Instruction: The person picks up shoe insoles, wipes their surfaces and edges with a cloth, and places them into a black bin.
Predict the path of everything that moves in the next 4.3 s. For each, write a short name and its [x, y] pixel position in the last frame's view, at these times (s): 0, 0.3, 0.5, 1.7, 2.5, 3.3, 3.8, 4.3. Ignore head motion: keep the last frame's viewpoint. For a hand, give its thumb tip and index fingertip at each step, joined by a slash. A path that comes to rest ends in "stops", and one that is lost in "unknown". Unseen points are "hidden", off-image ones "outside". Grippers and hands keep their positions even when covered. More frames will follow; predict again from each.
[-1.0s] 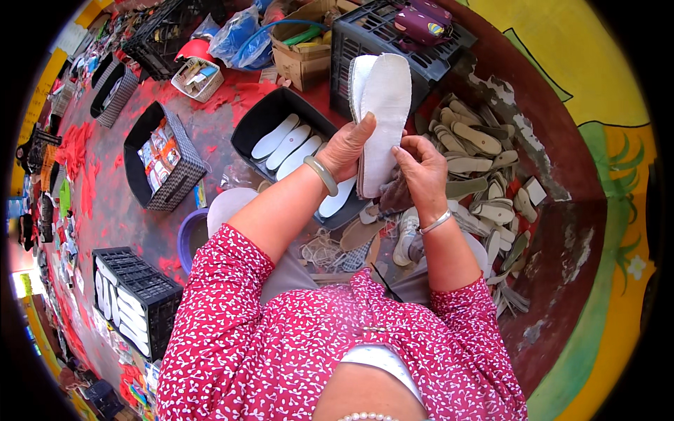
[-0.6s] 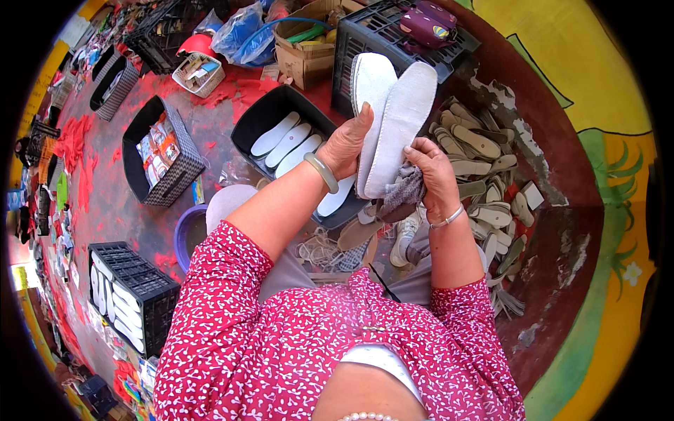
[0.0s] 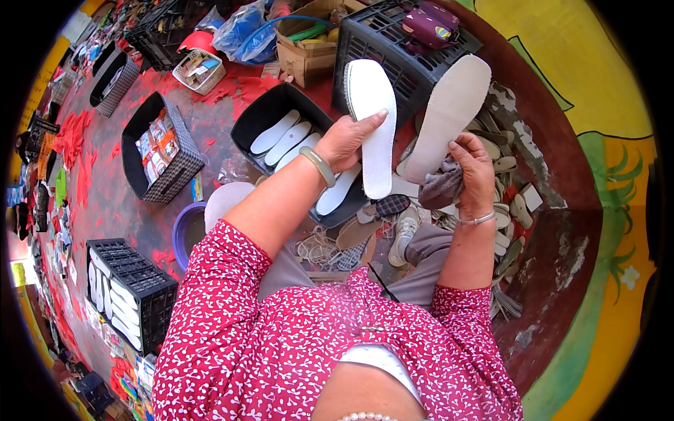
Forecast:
stack of white insoles: [374, 126] [362, 123] [346, 123] [381, 142] [387, 160] [373, 105] [351, 112] [359, 107]
single white insole: [445, 118] [454, 118] [423, 127] hidden hidden hidden hidden hidden
grey cloth: [441, 185] [441, 187] [411, 195] [401, 185] [439, 182] [416, 191] [395, 198] [397, 190]
left hand: [384, 113]/[388, 113] [364, 95]/[363, 92] [344, 94]/[366, 96] [377, 111]/[377, 125] [397, 153]/[404, 140] [310, 77]/[335, 50] [283, 54]/[300, 61] [290, 51]/[307, 50]
right hand: [452, 144]/[453, 137] [454, 143]/[449, 134] [423, 146]/[414, 139] [406, 132]/[393, 132] [437, 140]/[431, 122] [435, 140]/[426, 137] [406, 145]/[398, 142] [417, 137]/[405, 131]

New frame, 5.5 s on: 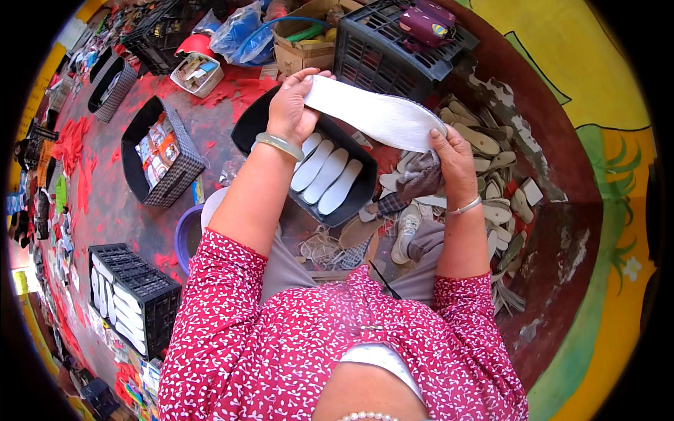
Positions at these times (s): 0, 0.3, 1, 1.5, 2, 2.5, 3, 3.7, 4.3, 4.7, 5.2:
stack of white insoles: [375, 114] [377, 166] [383, 157] [379, 164] [361, 120] [378, 115] [373, 130] [376, 155] [372, 155] [328, 110] [284, 133]
grey cloth: [419, 177] [428, 193] [405, 191] [414, 177] [393, 203] [407, 192] [394, 183] [408, 195] [401, 199] [397, 198] [379, 203]
left hand: [310, 74]/[315, 67] [389, 158]/[400, 134] [392, 131]/[396, 133] [394, 141]/[398, 137] [345, 78]/[352, 73] [362, 95]/[368, 85] [363, 122]/[367, 115] [363, 179]/[372, 173] [359, 159]/[360, 155] [314, 118]/[312, 113] [268, 133]/[266, 134]
right hand: [433, 129]/[422, 130] [413, 160]/[412, 162] [405, 139]/[403, 129] [419, 131]/[413, 125] [371, 160]/[367, 163] [384, 155]/[380, 156] [384, 144]/[379, 137] [393, 160]/[382, 158] [387, 167]/[384, 169] [390, 156]/[383, 154] [373, 185]/[367, 179]

